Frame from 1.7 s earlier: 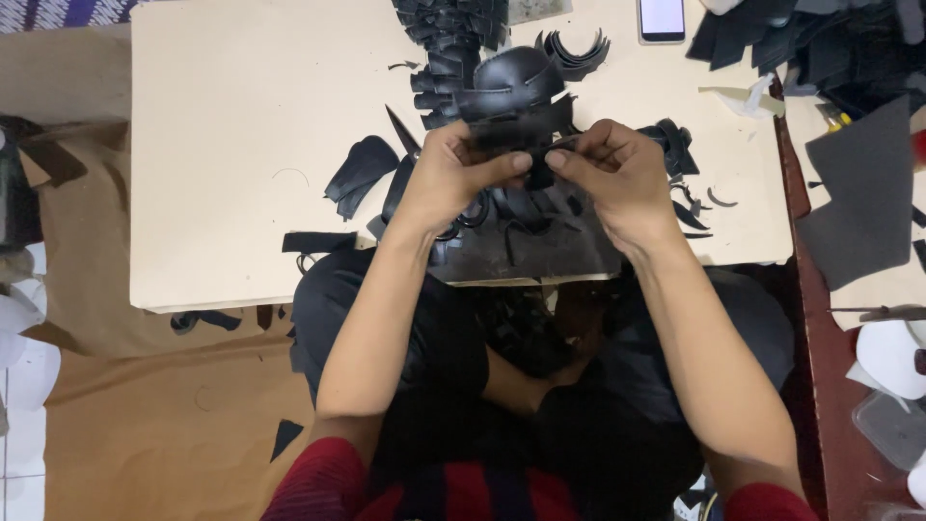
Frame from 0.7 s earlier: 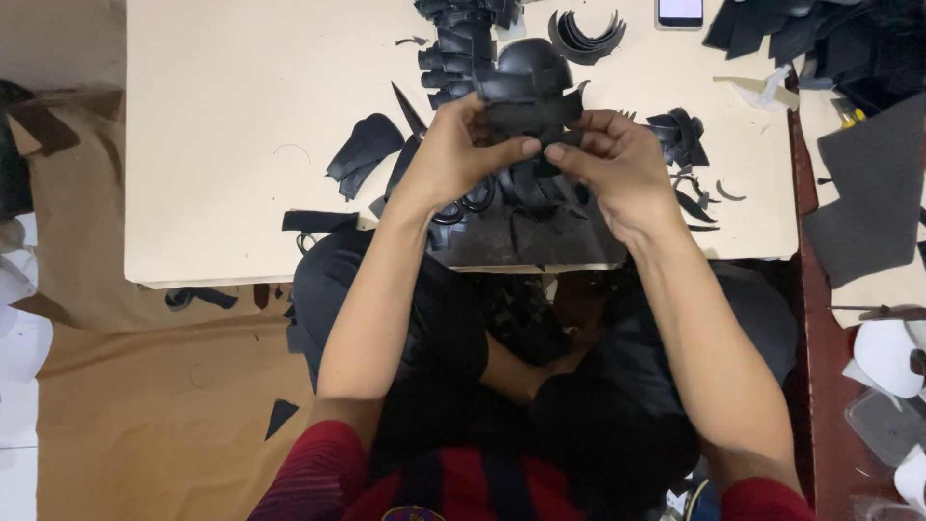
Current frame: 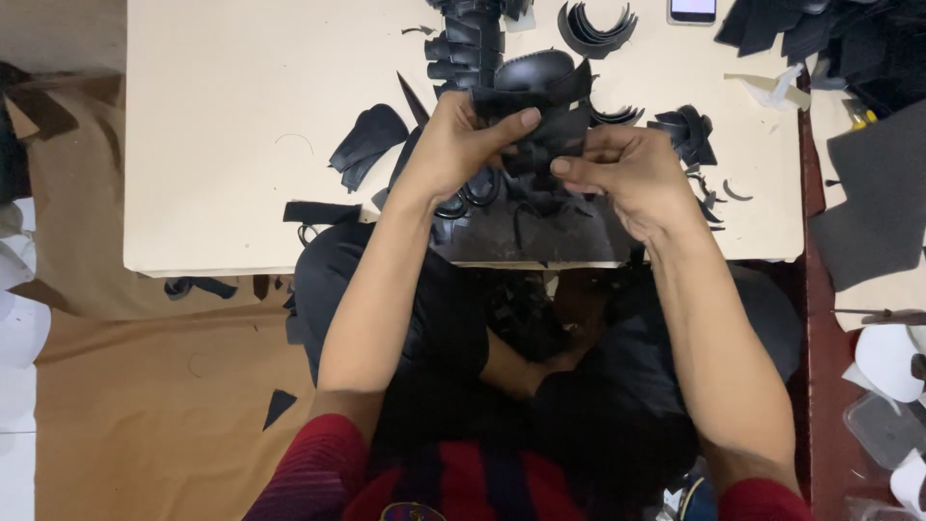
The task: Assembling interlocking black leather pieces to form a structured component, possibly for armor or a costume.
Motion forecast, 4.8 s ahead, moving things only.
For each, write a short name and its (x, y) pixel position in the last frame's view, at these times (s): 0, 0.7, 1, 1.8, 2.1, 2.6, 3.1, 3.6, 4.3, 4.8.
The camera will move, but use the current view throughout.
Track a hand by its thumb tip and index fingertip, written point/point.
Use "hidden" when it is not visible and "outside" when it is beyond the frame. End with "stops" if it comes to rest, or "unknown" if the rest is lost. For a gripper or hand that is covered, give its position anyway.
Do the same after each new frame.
woven black leather assembly: (538, 109) (530, 100) (555, 102) (465, 69) (472, 60) stops
black scissors: (424, 123) (424, 123) (424, 123) (424, 123) (424, 123) (429, 145) (439, 152) (373, 144) (388, 149) (382, 159)
stack of flat black leather pieces: hidden hidden (411, 182) (411, 182) (411, 182) (411, 182) (411, 182) (433, 192) (458, 187) (462, 189)
left hand: (538, 115)/(525, 136) (540, 149)/(529, 113) (560, 145)/(544, 124) (343, 51)/(318, 37) (343, 99)/(359, 86) (447, 126)/(408, 127) (457, 123)/(409, 121) (368, 102)/(359, 109) (384, 125)/(383, 109) (415, 107)/(391, 95)
right hand: (553, 164)/(572, 162) (554, 150)/(566, 124) (568, 138)/(584, 117) (490, 56)/(523, 49) (427, 114)/(435, 110) (433, 185)/(471, 182) (486, 168)/(498, 168) (410, 227)/(413, 166) (487, 186)/(470, 148) (451, 166)/(464, 138)

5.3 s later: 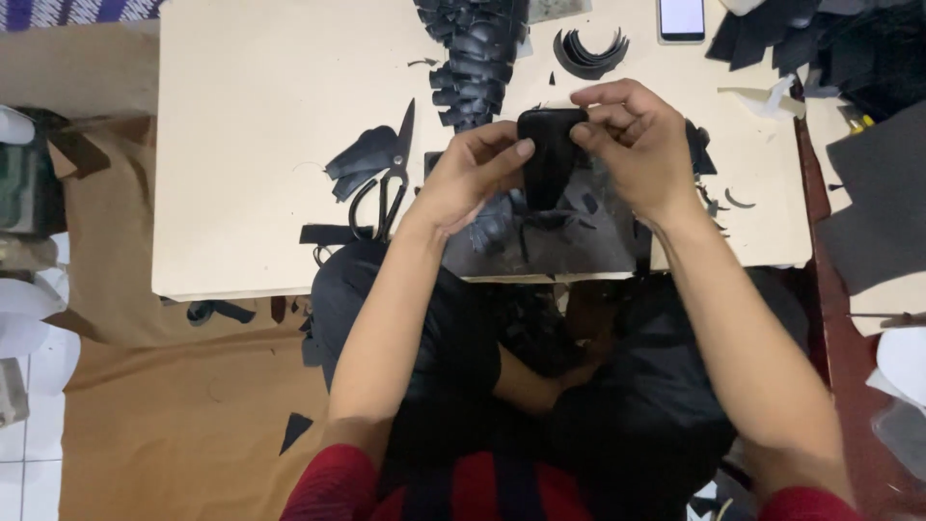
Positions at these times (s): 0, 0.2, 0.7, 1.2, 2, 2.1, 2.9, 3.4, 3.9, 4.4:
tapered black leather panel: (548, 152) (555, 152) (541, 137) (527, 129) (505, 116) (502, 108) (534, 127) (536, 125) (535, 115) (540, 137)
curved black leather strip: hidden hidden hidden hidden (560, 45) (589, 32) (593, 127) (580, 129) (577, 136) (584, 136)
left hand: (529, 147)/(541, 150) (543, 144)/(550, 138) (536, 156)/(527, 143) (525, 144)/(525, 136) (500, 115)/(504, 103) (495, 107)/(499, 89) (524, 125)/(531, 108) (534, 137)/(528, 114) (534, 131)/(531, 109) (536, 138)/(541, 116)
right hand: (575, 126)/(575, 102) (580, 119)/(602, 106) (564, 145)/(567, 142) (533, 144)/(537, 135) (556, 40)/(566, 52) (585, 25)/(600, 23) (585, 120)/(587, 108) (567, 119)/(575, 104) (554, 119)/(556, 109) (552, 128)/(555, 128)

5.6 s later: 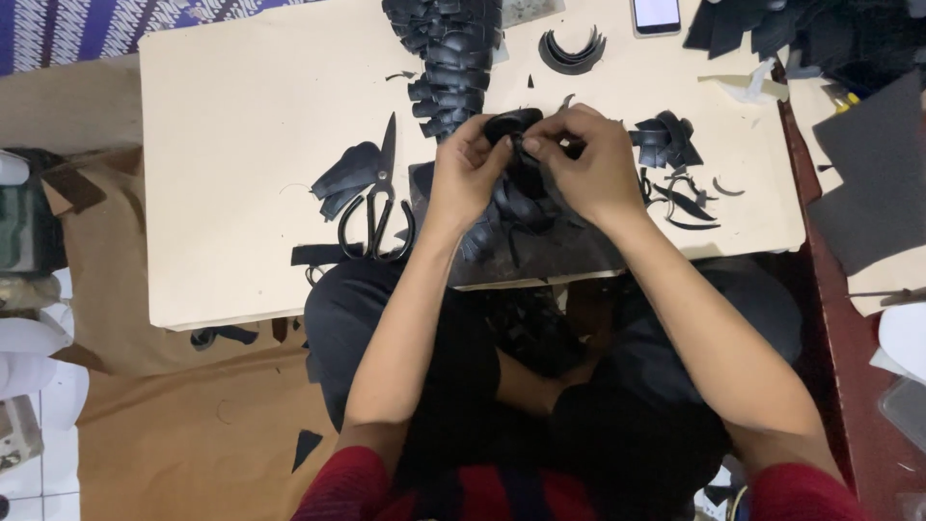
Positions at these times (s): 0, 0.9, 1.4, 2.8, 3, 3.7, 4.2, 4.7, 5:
tapered black leather panel: (517, 139) (529, 137) (525, 141) (525, 148) (526, 143) (523, 132) (526, 130) (525, 138) (541, 145)
left hand: (514, 140)/(515, 120) (522, 139)/(527, 126) (521, 142)/(527, 126) (515, 143)/(507, 125) (514, 157)/(507, 143) (521, 146)/(518, 128) (505, 128)/(511, 118) (521, 143)/(516, 136) (528, 147)/(528, 144)
right hand: (528, 139)/(528, 134) (544, 126)/(550, 125) (539, 128)/(537, 135) (537, 145)/(537, 136) (540, 148)/(553, 125) (528, 145)/(540, 130) (527, 142)/(534, 134) (538, 132)/(532, 126) (529, 133)/(539, 105)

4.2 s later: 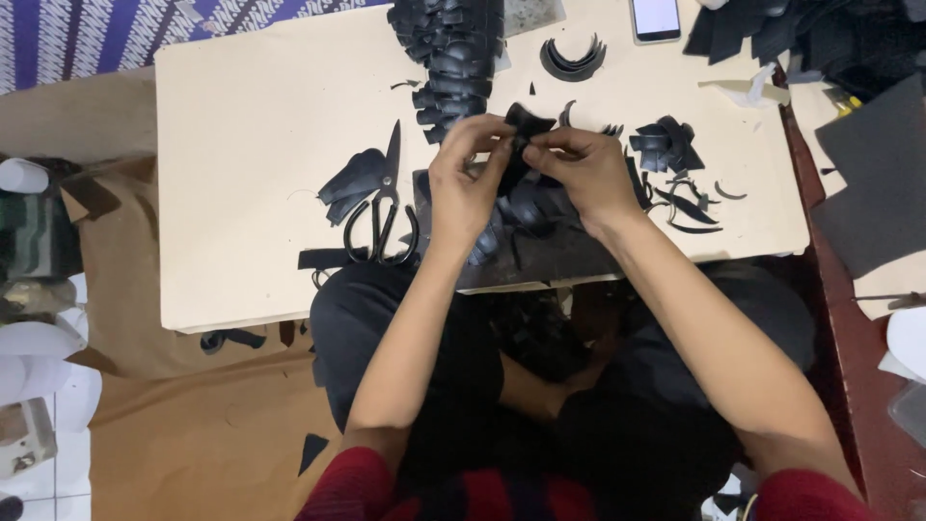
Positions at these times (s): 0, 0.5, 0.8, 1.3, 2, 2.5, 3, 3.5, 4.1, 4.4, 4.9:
tapered black leather panel: (522, 137) (521, 145) (536, 152) (536, 160) (540, 150) (525, 138) (528, 152) (512, 166) (528, 156) (534, 150) (531, 143)
curved black leather strip: (558, 153) (568, 153) (564, 156) (549, 173) (555, 166) (561, 164) (559, 168) (538, 177) (571, 154) (550, 138) (544, 134)
left hand: (502, 136)/(507, 127) (517, 150)/(513, 144) (524, 154)/(524, 151) (523, 147)/(527, 150) (515, 142)/(512, 131) (500, 137)/(502, 133) (520, 161)/(513, 156) (501, 166)/(501, 172) (506, 152)/(503, 152) (464, 142)/(489, 144) (492, 139)/(476, 171)
right hand: (524, 149)/(532, 141) (534, 140)/(528, 134) (524, 141)/(535, 113) (526, 115)/(533, 134) (548, 151)/(543, 144) (555, 134)/(548, 158) (544, 156)/(545, 159) (530, 164)/(533, 158) (547, 159)/(551, 135) (563, 138)/(558, 135) (564, 134)/(567, 124)

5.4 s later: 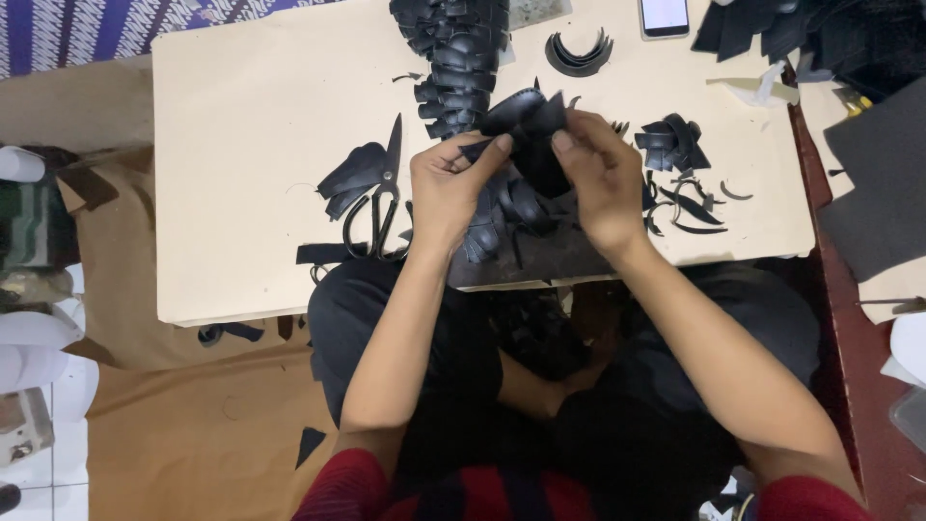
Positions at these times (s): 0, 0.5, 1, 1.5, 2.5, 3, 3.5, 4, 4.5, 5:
tapered black leather panel: (528, 136) (532, 137) (522, 146) (517, 153) (533, 154) (535, 142) (432, 110) (488, 87) (506, 88) (483, 77)
curved black leather strip: (525, 130) (535, 137) (524, 146) (522, 148) (533, 144) (536, 139) (423, 94) (477, 76) (500, 87) (474, 65)
left hand: (509, 136)/(504, 143) (515, 140)/(503, 141) (519, 158)/(496, 151) (507, 145)/(496, 130) (519, 151)/(512, 163) (501, 130)/(507, 148) (420, 100)/(423, 90) (499, 109)/(494, 87) (498, 116)/(495, 105) (479, 90)/(481, 89)
right hand: (561, 131)/(557, 137) (554, 131)/(567, 138) (541, 145)/(554, 144) (551, 142)/(554, 151) (537, 158)/(551, 118) (550, 133)/(555, 125) (728, 66)/(742, 77) (589, 91)/(588, 89) (578, 74)/(568, 60) (578, 68)/(566, 89)

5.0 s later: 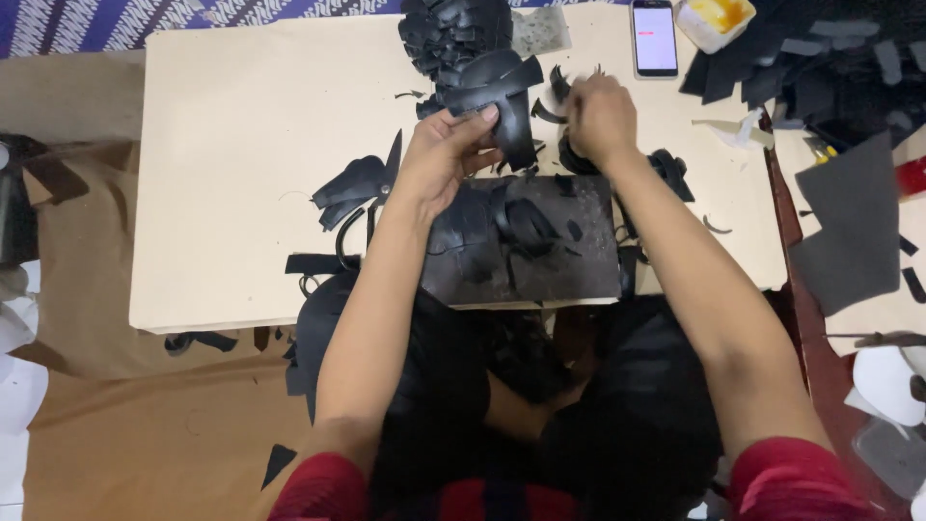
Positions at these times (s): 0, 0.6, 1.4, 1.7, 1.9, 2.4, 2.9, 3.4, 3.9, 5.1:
tapered black leather panel: (501, 101) (504, 113) (523, 128) (528, 136) (532, 136) (519, 127) (513, 131) (458, 103) (484, 124) (490, 127)
curved black leather strip: (493, 90) (498, 116) (521, 127) (520, 135) (524, 135) (513, 117) (507, 123) (442, 93) (475, 114) (483, 115)
curved black leather strip: (572, 100) (554, 167) (572, 165) (569, 166) (566, 163) (557, 163) (557, 167) (637, 106) (588, 81) hidden
left hand: (496, 114)/(497, 112) (528, 149)/(516, 141) (536, 149)/(527, 138) (535, 158)/(525, 149) (525, 157)/(522, 152) (525, 150)/(516, 139) (522, 154)/(517, 138) (462, 121)/(443, 125) (490, 138)/(485, 141) (499, 142)/(495, 149)
right hand: (582, 100)/(570, 119) (523, 158)/(537, 141) (535, 161)/(536, 145) (531, 166)/(538, 151) (532, 162)/(545, 148) (557, 161)/(552, 138) (563, 152)/(555, 142) (628, 96)/(641, 91) unknown

